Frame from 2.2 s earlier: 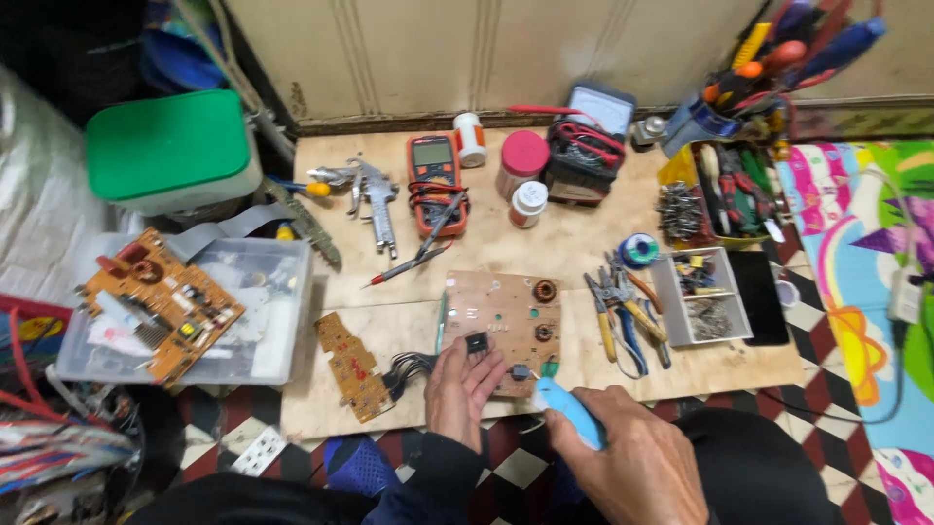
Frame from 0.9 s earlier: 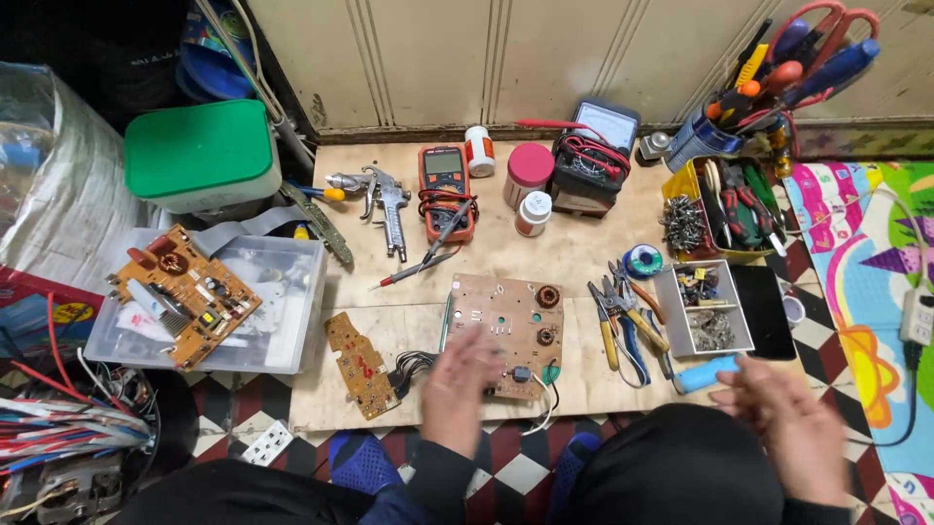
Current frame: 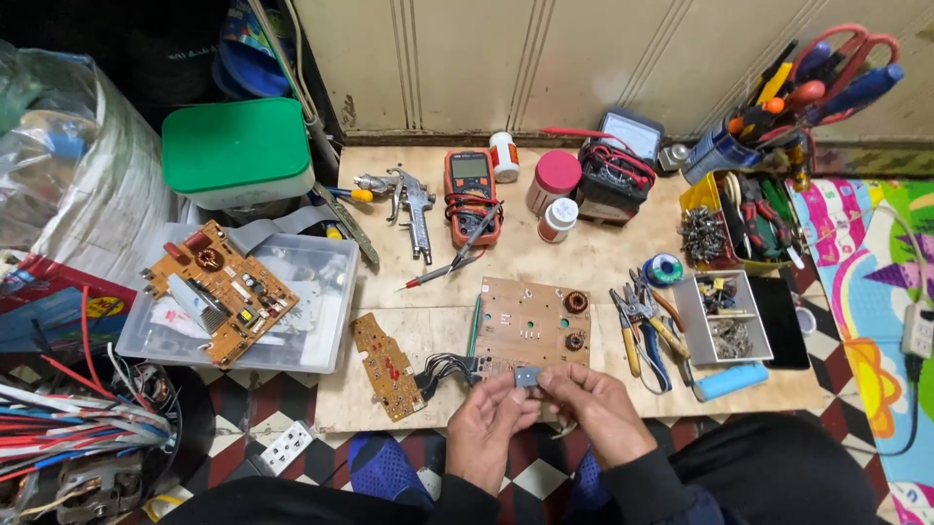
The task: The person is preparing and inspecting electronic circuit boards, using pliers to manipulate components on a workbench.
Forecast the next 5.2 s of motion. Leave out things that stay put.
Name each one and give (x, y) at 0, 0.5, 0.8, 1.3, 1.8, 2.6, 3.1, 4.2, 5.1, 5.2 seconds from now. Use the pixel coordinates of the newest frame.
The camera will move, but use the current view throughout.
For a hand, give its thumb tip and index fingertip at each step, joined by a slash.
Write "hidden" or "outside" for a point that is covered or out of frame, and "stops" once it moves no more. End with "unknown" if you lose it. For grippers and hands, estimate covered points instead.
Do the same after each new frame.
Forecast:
black bridge rectifier: (527, 376) (536, 362) (539, 360) (539, 359) (544, 364) (533, 313) (530, 321) stops
left hand: (517, 399)/(514, 379) (523, 382)/(526, 372) (528, 379)/(530, 369) (522, 377)/(534, 360) (527, 379)/(537, 369) (542, 420)/(553, 413) (537, 418)/(543, 411) stops
right hand: (549, 381)/(541, 386) (550, 384)/(537, 355) (554, 381)/(543, 354) (550, 377)/(538, 355) (555, 378)/(548, 368) (545, 311)/(542, 314) (542, 316)/(537, 320) stops

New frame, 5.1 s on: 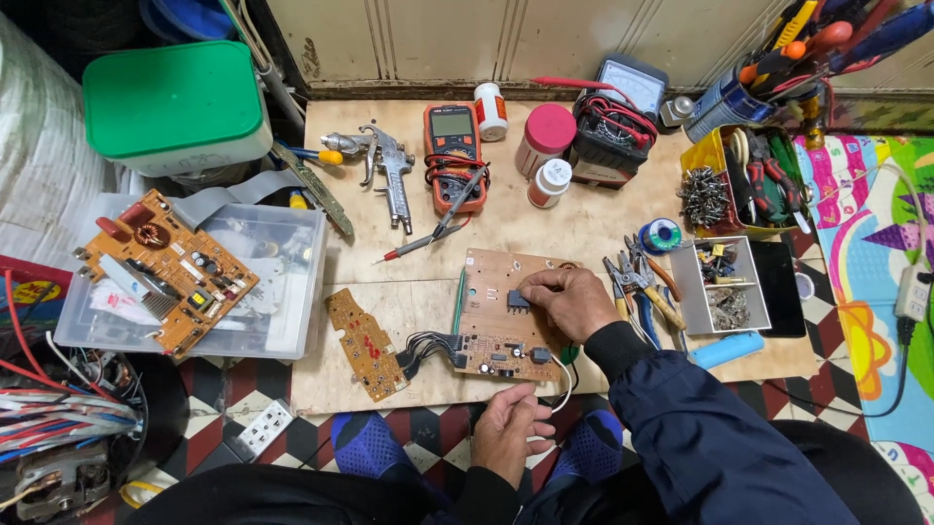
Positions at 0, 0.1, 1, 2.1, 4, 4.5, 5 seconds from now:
black bridge rectifier: (518, 299) (519, 299) (517, 299) (556, 377) hidden hidden (493, 386)
left hand: (528, 399)/(532, 391) (528, 400)/(534, 391) (529, 401)/(535, 393) (529, 385)/(547, 369) unknown
right hand: (528, 292)/(524, 294) (529, 292)/(524, 294) (529, 293)/(524, 294) (577, 374)/(567, 379) (720, 253)/(719, 247) (747, 260)/(739, 267) (752, 266)/(739, 269)

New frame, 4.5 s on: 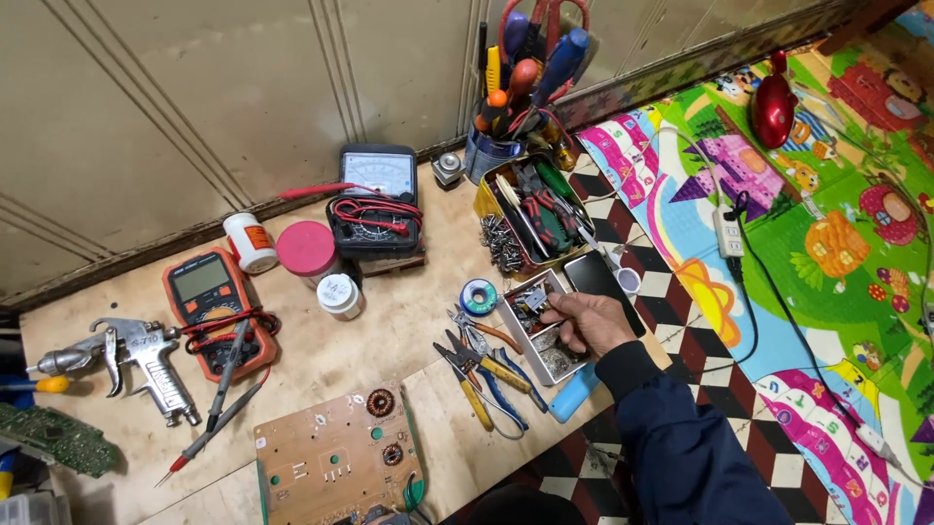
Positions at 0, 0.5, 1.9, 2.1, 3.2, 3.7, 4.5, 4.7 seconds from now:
black bridge rectifier: hidden (392, 520) outside outside outside outside outside (335, 524)
small gray component with metal pins: (536, 300) (535, 308) hidden outside (490, 355) hidden hidden hidden
right hand: (555, 298)/(552, 306) (557, 307)/(551, 311) outside outside (503, 370)/(493, 359) (456, 390)/(450, 383) outside (372, 515)/outside

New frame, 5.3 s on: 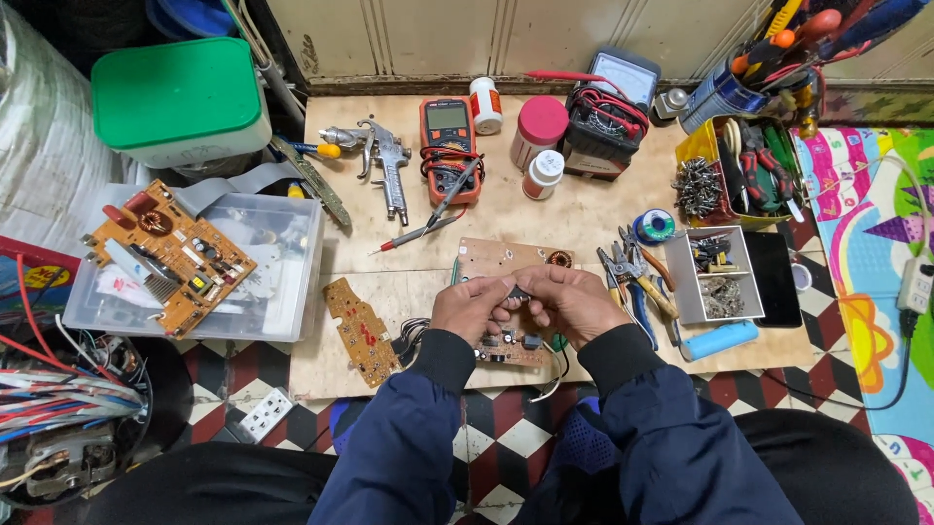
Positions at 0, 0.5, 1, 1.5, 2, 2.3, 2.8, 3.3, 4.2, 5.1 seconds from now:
black bridge rectifier: (518, 295) (515, 284) (526, 248) (546, 239) (565, 288) (571, 298) (505, 329) (502, 336) stops
large circuit board with two copper coils: (514, 309) (514, 309) (514, 309) (511, 296) (500, 329) (498, 336) (476, 343) (477, 345) (482, 347) (484, 350)
left hand: (506, 289)/(507, 286) (497, 305)/(499, 291) (530, 406)/(522, 397) (492, 358)/(489, 355) (473, 343)/(478, 350) (475, 360)/(475, 353) (459, 369)/(470, 376) (483, 350)/(465, 354) (484, 355)/(472, 352) (488, 356)/(477, 355)
right hand: (526, 284)/(521, 278) (532, 285)/(524, 276) (544, 248)/(535, 242) (564, 239)/(556, 238) (584, 298)/(577, 288) (588, 305)/(585, 297) (518, 332)/(505, 316) (513, 335)/(503, 321) (521, 341)/(510, 322) (522, 340)/(514, 322)

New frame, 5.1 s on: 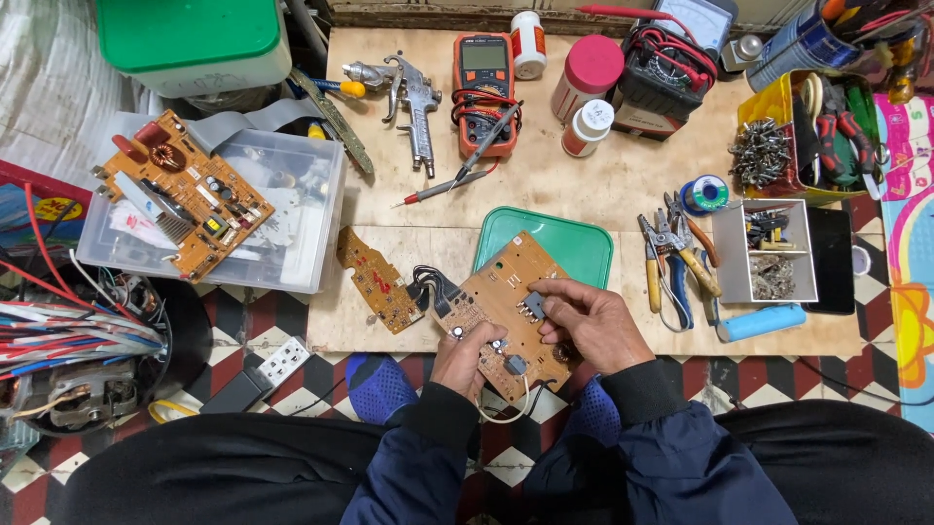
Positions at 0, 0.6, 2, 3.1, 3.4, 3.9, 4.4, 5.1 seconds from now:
black bridge rectifier: (534, 305) (535, 304) (559, 273) (621, 258) stops
large circuit board with two copper coils: (511, 318) (512, 317) (513, 300) (514, 290) stops
left hand: (513, 323)/(499, 320) (533, 310)/(493, 315) (512, 296)/(479, 309) (505, 282)/(470, 298) (505, 285)/(471, 303) (504, 282)/(473, 301) (501, 280)/(466, 304) (490, 297)/(479, 298)
right hand: (550, 309)/(542, 288) (550, 308)/(541, 288) (575, 275)/(567, 245) (632, 268)/(634, 247) stops

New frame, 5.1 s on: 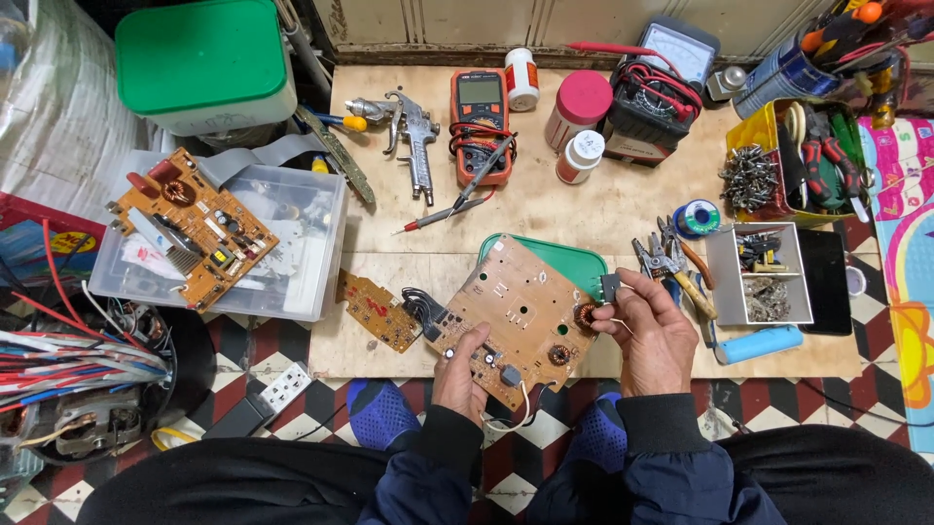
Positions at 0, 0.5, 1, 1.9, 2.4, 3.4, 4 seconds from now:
black bridge rectifier: (610, 287) (607, 286) (607, 287) (552, 296) (548, 297) (531, 318) (517, 281)
left hand: (488, 324)/(477, 325) (481, 333)/(487, 327) (483, 334)/(492, 327) (481, 324)/(484, 318) (479, 378)/(452, 361) (522, 330)/(525, 320) (507, 297)/(505, 279)
right hand: (623, 295)/(622, 274) (624, 293)/(618, 271) (625, 294)/(617, 273) (566, 308)/(558, 285) (565, 304)/(555, 286) (679, 364)/(671, 314) (685, 301)/(690, 284)

